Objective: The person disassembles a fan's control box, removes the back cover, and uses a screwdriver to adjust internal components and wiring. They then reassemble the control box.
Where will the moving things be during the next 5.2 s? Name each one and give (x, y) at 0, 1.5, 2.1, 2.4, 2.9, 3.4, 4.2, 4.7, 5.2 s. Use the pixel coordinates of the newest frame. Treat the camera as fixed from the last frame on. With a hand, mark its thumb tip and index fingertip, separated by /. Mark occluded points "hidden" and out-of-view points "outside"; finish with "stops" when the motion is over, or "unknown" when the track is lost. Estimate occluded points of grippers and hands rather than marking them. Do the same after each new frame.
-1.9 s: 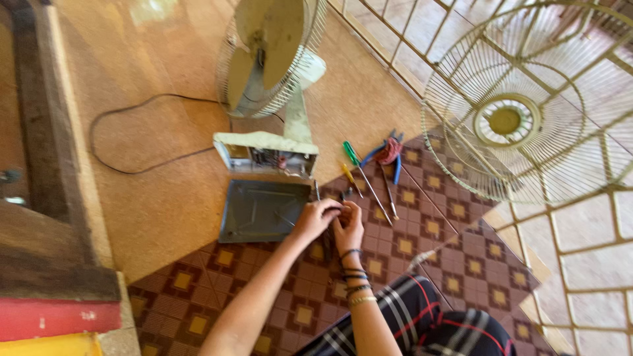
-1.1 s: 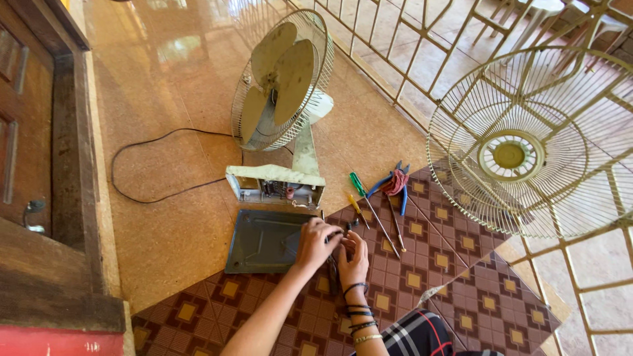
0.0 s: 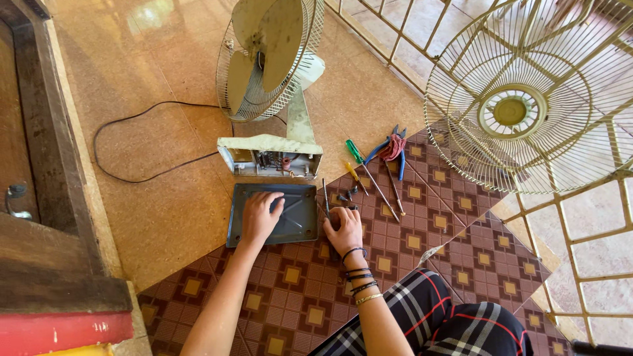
left hand: (282, 201)/(279, 196) (285, 196)/(278, 192) (249, 167)/(246, 166) (228, 167)/(222, 165) (228, 165)/(227, 158) (237, 171)/(231, 165) (229, 164)/(208, 143) (252, 171)/(239, 150) (254, 170)/(238, 148)
right hand: (326, 220)/(331, 214) (346, 203)/(345, 201) (317, 210)/(325, 209) (325, 208)/(331, 207) (316, 181)/(333, 173) (319, 164)/(321, 166) (309, 164)/(302, 167) (299, 171)/(293, 167) (322, 191)/(326, 188)

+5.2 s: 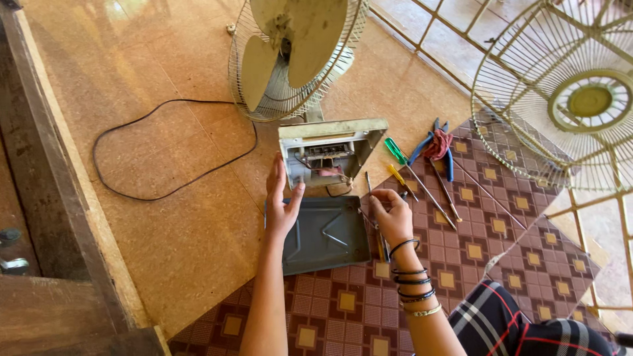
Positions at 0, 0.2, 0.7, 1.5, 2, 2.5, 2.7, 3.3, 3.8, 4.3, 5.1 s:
cream table fan with open base: (301, 105) (297, 107) (298, 107) (300, 100) (281, 101) (281, 102) (279, 105) (271, 110) (271, 108) stops
brown wooden-handled screwdriver: (377, 222) (388, 230) (425, 228) (366, 144) (393, 134) (427, 172) (489, 231) outside (332, 349) (335, 336) (327, 319)
left hand: (301, 184)/(281, 158) (295, 181)/(275, 162) (303, 184)/(303, 179) (304, 185)/(301, 165) (300, 186)/(290, 164) (287, 180)/(285, 173) (287, 179)/(283, 172) (276, 183)/(288, 175) (279, 179)/(288, 173) stops
right hand: (373, 199)/(374, 196) (371, 220)/(388, 215) (372, 205)/(381, 204) (360, 171)/(368, 179) (351, 164)/(359, 171) (356, 171)/(364, 164) (378, 190)/(384, 171) (318, 250)/(322, 239) (309, 243)/(310, 231) stops

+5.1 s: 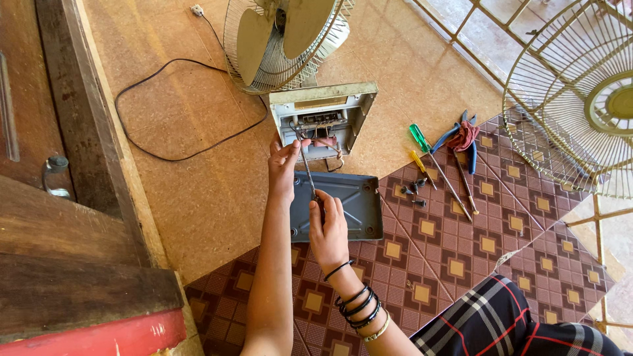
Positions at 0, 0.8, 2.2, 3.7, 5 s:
left hand: (298, 144)/(307, 142) (298, 147)/(306, 149) (302, 149)/(303, 149) (307, 165)/(308, 151) (308, 160)/(310, 155)
right hand: (314, 203)/(317, 193) (310, 203)/(319, 191) (319, 201)/(306, 201) (311, 191)/(305, 191) (307, 188)/(305, 188)

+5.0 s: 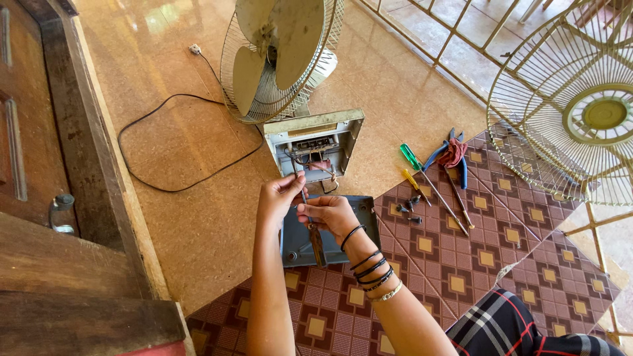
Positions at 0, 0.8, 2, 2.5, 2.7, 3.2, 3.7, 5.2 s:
brown wooden-handled screwdriver: (309, 213) (304, 216) (330, 218) (348, 229) (348, 227) (351, 225) (362, 223) (349, 203)
left hand: (303, 179)/(304, 175) (299, 174)/(306, 176) (294, 164)/(290, 160) (294, 155)/(293, 162) (294, 160)/(295, 164) (321, 213)/(319, 205) (331, 192)/(325, 203) (343, 179)/(349, 189)
right hand: (302, 207)/(301, 207) (305, 205)/(299, 206) (332, 222)/(328, 221) (349, 234)/(348, 234) (349, 232)/(348, 232) (351, 228)/(349, 229) (362, 224)/(358, 226) (346, 182)/(343, 187)

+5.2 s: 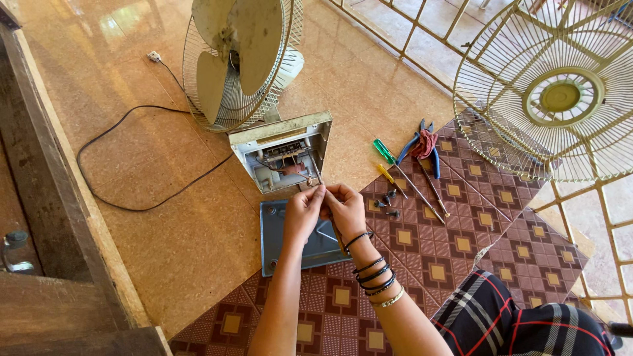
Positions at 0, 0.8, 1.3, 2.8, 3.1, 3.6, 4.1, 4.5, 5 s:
left hand: (322, 186)/(329, 195) (321, 210)/(325, 219) (335, 220)/(334, 226) (327, 203)/(336, 207) (327, 204)/(335, 211) (326, 204)/(334, 209) (325, 204)/(335, 207) (324, 204)/(334, 208) (331, 209)/(333, 206)

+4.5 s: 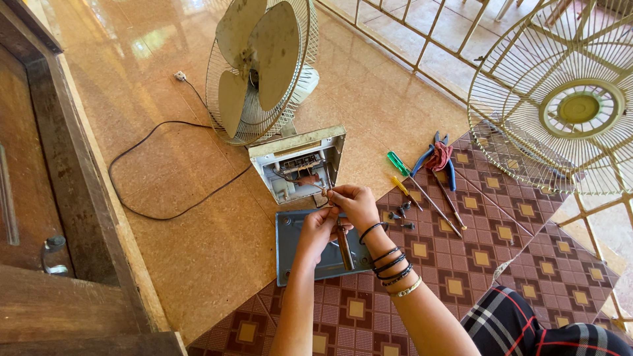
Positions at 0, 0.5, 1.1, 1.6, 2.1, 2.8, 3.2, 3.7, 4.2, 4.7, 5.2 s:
brown wooden-handled screwdriver: (338, 222) (341, 219) (334, 221) (334, 219) (335, 222) (324, 236) (323, 236) (324, 236) (330, 223) stops
left hand: (334, 209)/(344, 213) (341, 214)/(343, 211) (338, 212)/(343, 208) (336, 207)/(342, 204) (340, 213)/(342, 213) (331, 229)/(331, 230) (330, 230)/(330, 231) (331, 226)/(331, 225) (334, 207)/(335, 204) (333, 203)/(332, 199) (335, 208)/(335, 202)
right hand: (331, 194)/(331, 192) (329, 192)/(329, 197) (328, 190)/(325, 187) (326, 186)/(324, 190) (330, 186)/(324, 195) (325, 158)/(322, 163) (323, 164)/(323, 163) (340, 167)/(339, 167) (327, 188)/(326, 185) (326, 179)/(324, 179) (323, 181)/(325, 179)

